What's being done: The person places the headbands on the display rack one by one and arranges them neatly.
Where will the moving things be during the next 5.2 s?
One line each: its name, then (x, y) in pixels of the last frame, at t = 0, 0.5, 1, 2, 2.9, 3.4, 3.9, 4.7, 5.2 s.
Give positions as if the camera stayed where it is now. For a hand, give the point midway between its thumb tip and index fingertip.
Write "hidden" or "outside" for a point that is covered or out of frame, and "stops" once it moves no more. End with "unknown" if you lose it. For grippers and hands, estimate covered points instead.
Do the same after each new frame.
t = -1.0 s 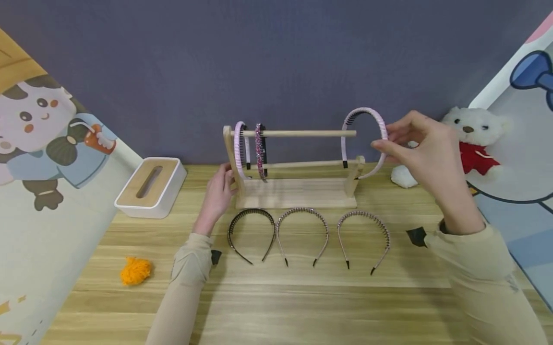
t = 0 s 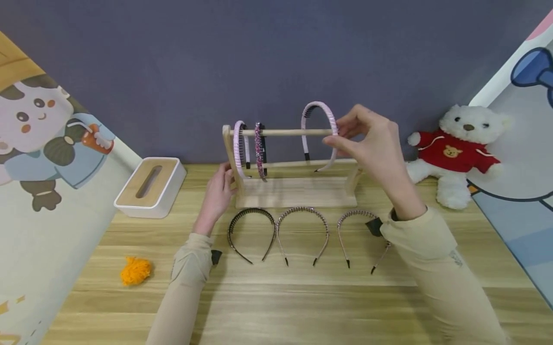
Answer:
light pink headband: (321, 104) (300, 106) (286, 118) (280, 129) stops
right hand: (335, 134) (311, 134) (294, 145) (285, 148) (301, 143) (326, 152) (356, 173) (379, 212) (384, 222)

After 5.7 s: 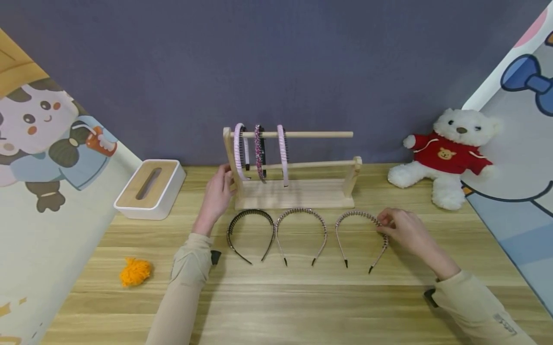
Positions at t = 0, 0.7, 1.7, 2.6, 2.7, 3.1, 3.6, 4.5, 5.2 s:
thin pink beaded headband: (360, 213) (360, 211) (362, 190) (364, 165) (364, 162) (364, 149) (364, 133) (350, 116) (324, 108)
right hand: (383, 227) (385, 226) (389, 208) (390, 186) (389, 184) (390, 173) (389, 157) (370, 140) (338, 133)

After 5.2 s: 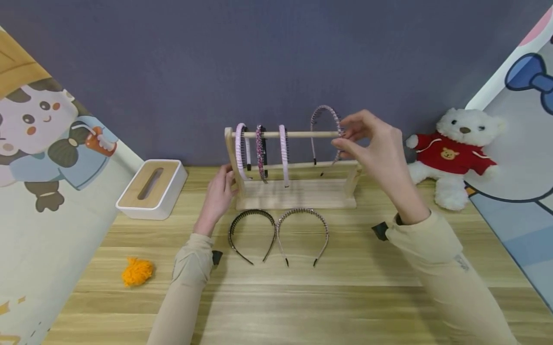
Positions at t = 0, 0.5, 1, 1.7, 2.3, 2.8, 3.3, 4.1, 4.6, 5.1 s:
thin pink beaded headband: (327, 107) (308, 107) (301, 121) (300, 131) stops
right hand: (340, 132) (321, 132) (309, 144) (305, 151) (318, 168) (322, 204) (322, 218) (322, 222) (326, 221) (330, 219)

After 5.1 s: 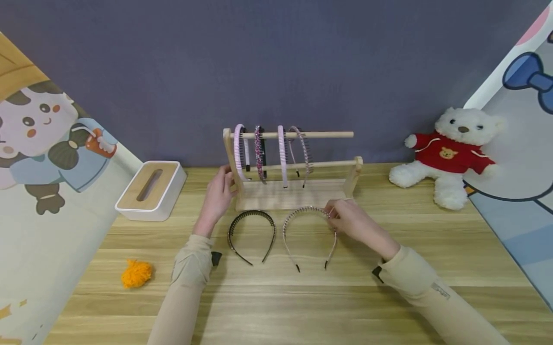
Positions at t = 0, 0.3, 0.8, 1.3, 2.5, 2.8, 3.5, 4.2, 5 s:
thin sparkly beaded headband: (309, 208) (313, 205) (325, 199) (336, 191) (364, 164) (369, 158) (374, 139) (369, 121) (347, 103)
right hand: (330, 220) (335, 217) (348, 213) (362, 208) (394, 188) (398, 183) (404, 167) (398, 152) (371, 138)

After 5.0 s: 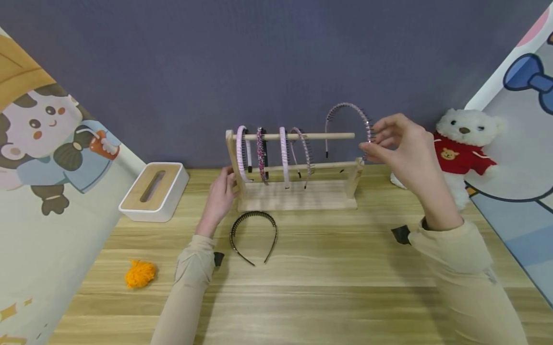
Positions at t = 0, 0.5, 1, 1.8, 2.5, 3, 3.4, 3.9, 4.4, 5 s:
thin sparkly beaded headband: (348, 104) (330, 111) (318, 125) (320, 132) stops
right hand: (372, 139) (349, 143) (334, 153) (334, 155) (308, 190) (283, 213) (274, 216) (270, 222) (273, 223) (276, 221)

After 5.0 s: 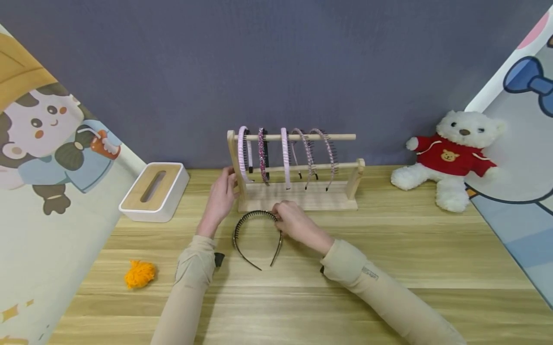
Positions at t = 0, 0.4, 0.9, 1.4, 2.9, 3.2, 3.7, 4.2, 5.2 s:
black toothed rhinestone headband: (257, 213) (264, 211) (280, 204) (302, 198) (361, 171) (372, 160) (384, 141) (389, 123) (361, 100)
right hand: (277, 222) (283, 221) (300, 214) (324, 209) (394, 196) (403, 189) (407, 174) (406, 160) (375, 138)

